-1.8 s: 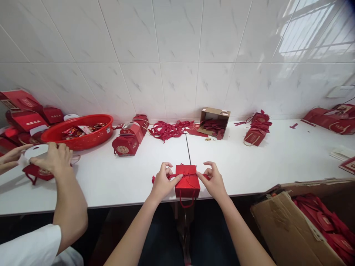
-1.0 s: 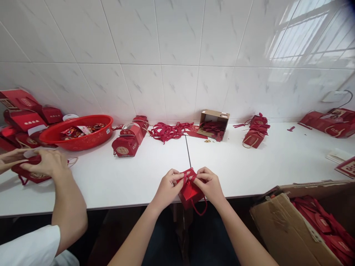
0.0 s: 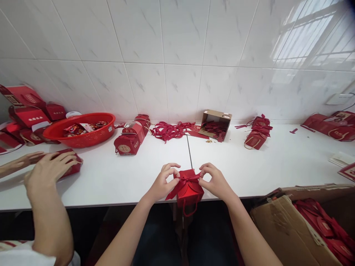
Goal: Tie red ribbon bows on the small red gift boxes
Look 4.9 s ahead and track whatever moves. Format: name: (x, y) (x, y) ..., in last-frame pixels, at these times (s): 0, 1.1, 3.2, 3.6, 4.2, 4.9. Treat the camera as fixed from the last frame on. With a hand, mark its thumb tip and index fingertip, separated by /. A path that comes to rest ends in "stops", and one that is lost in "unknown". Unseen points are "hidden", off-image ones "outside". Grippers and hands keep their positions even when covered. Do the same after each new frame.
small red gift box with red cord handles: (189, 188) (184, 188) (251, 143) stops
red satin ribbon: (188, 180) (184, 180) (255, 135) stops
small red gift box with gold cord handles: (128, 143) (128, 143) (140, 173) (163, 175) (172, 172) (172, 172)
red satin ribbon: hidden hidden (178, 115) (244, 153) (191, 192) (190, 191)
left hand: (177, 179)/(178, 182) (171, 179)/(174, 174) (145, 182)/(125, 168) (162, 183)/(149, 163) (197, 198)/(197, 192) (191, 196)/(192, 202)
right hand: (202, 179)/(202, 180) (194, 205)/(196, 169) (185, 111)/(185, 107) (271, 118)/(293, 113) (195, 192)/(194, 194) (196, 191)/(189, 196)

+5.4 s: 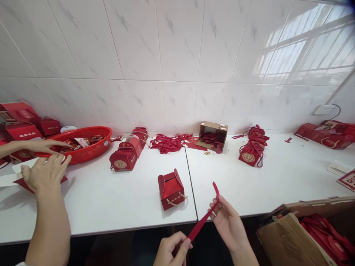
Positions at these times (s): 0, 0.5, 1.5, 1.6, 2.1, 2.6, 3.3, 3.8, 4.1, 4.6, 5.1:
small red gift box with gold cord handles: (171, 190) (171, 190) (182, 209) (182, 209) (184, 212) (185, 211) (185, 206) (187, 211) (185, 212) (189, 215) (190, 216)
red satin ribbon: (203, 219) (207, 226) (207, 222) (203, 222) (194, 214) (193, 202) (209, 209) (196, 200) (181, 194) (181, 200) (179, 200)
right hand: (219, 197)/(219, 198) (242, 200)/(241, 201) (208, 206)/(209, 215) (202, 206)/(202, 217) (191, 205)/(193, 216) (194, 204)/(191, 195) (227, 206)/(224, 206) (200, 200)/(197, 206) (184, 196)/(181, 203) stops

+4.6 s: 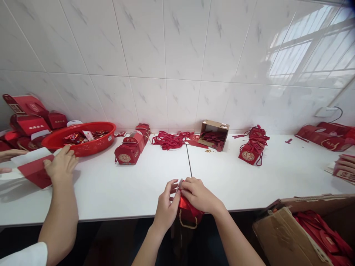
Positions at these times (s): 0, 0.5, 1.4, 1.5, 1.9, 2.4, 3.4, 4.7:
small red gift box with gold cord handles: (189, 205) (190, 206) (191, 202) (189, 201) (186, 198) stops
red satin ribbon: (182, 191) (181, 191) (165, 192) (164, 192) (199, 192) (199, 189) (197, 191) (175, 191)
left hand: (180, 190)/(180, 182) (179, 190)/(179, 182) (149, 192)/(150, 194) (145, 190)/(146, 191) (178, 188)/(175, 189) (172, 184)/(166, 195) (169, 184)/(161, 194) (174, 205)/(177, 207)
right hand: (183, 189)/(182, 196) (183, 188)/(182, 195) (205, 201)/(206, 185) (204, 209)/(206, 190) (196, 200)/(197, 191) (204, 187)/(205, 190) (203, 195)/(199, 193) (206, 205)/(204, 198)

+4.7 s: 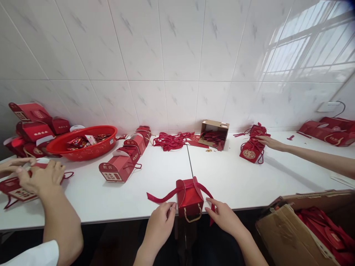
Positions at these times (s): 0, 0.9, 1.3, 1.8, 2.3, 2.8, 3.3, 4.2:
small red gift box with gold cord handles: (189, 197) (189, 197) (189, 197) (190, 200) (189, 203) stops
red satin ribbon: (176, 191) (176, 188) (175, 185) (173, 179) (174, 174) (175, 172) (192, 164) (186, 169)
left hand: (176, 205)/(178, 207) (158, 192)/(156, 190) (146, 176)/(146, 175) (160, 158)/(159, 157) (170, 151)/(171, 152) (169, 147)/(169, 148) (195, 165)/(188, 150) (184, 162)/(185, 155)
right hand: (207, 205)/(206, 198) (217, 186)/(219, 188) (228, 172)/(229, 172) (213, 160)/(212, 157) (213, 152)/(212, 153) (216, 145)/(213, 147) (194, 165)/(189, 162) (198, 170)/(188, 168)

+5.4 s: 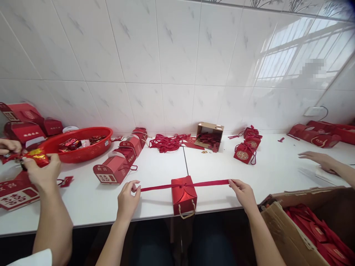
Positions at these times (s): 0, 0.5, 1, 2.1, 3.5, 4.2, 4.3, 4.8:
small red gift box with gold cord handles: (184, 195) (183, 195) (183, 197) (188, 202) stops
red satin ribbon: (183, 185) (183, 186) (183, 186) (187, 189) (187, 191) stops
left hand: (139, 186)/(139, 184) (166, 184)/(164, 182) (175, 183)/(172, 184) (184, 190)/(189, 187) (183, 193)/(188, 195) (179, 190)/(181, 197) (178, 188)/(180, 197) (178, 192)/(174, 196)
right hand: (229, 180)/(227, 183) (212, 177)/(208, 174) (193, 182)/(192, 180) (187, 189)/(186, 193) (191, 197)/(190, 199) (196, 191)/(195, 191) (197, 192)/(197, 192) (201, 192)/(201, 192)

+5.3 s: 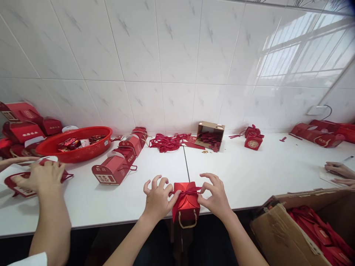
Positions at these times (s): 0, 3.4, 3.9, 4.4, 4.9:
small red gift box with gold cord handles: (186, 202) (243, 144) stops
red satin ribbon: (186, 193) (245, 138) stops
pile of red ribbons: (167, 143) (167, 143) (167, 141) (164, 152) (163, 155)
left hand: (177, 191)/(171, 195) (167, 163)/(163, 160) (170, 153)/(170, 153) (163, 170)/(165, 170) (39, 172)/(83, 175)
right hand: (203, 195)/(203, 196) (225, 184)/(227, 180) (224, 183)/(226, 180) (228, 183)/(228, 181) (195, 215)/(189, 220)

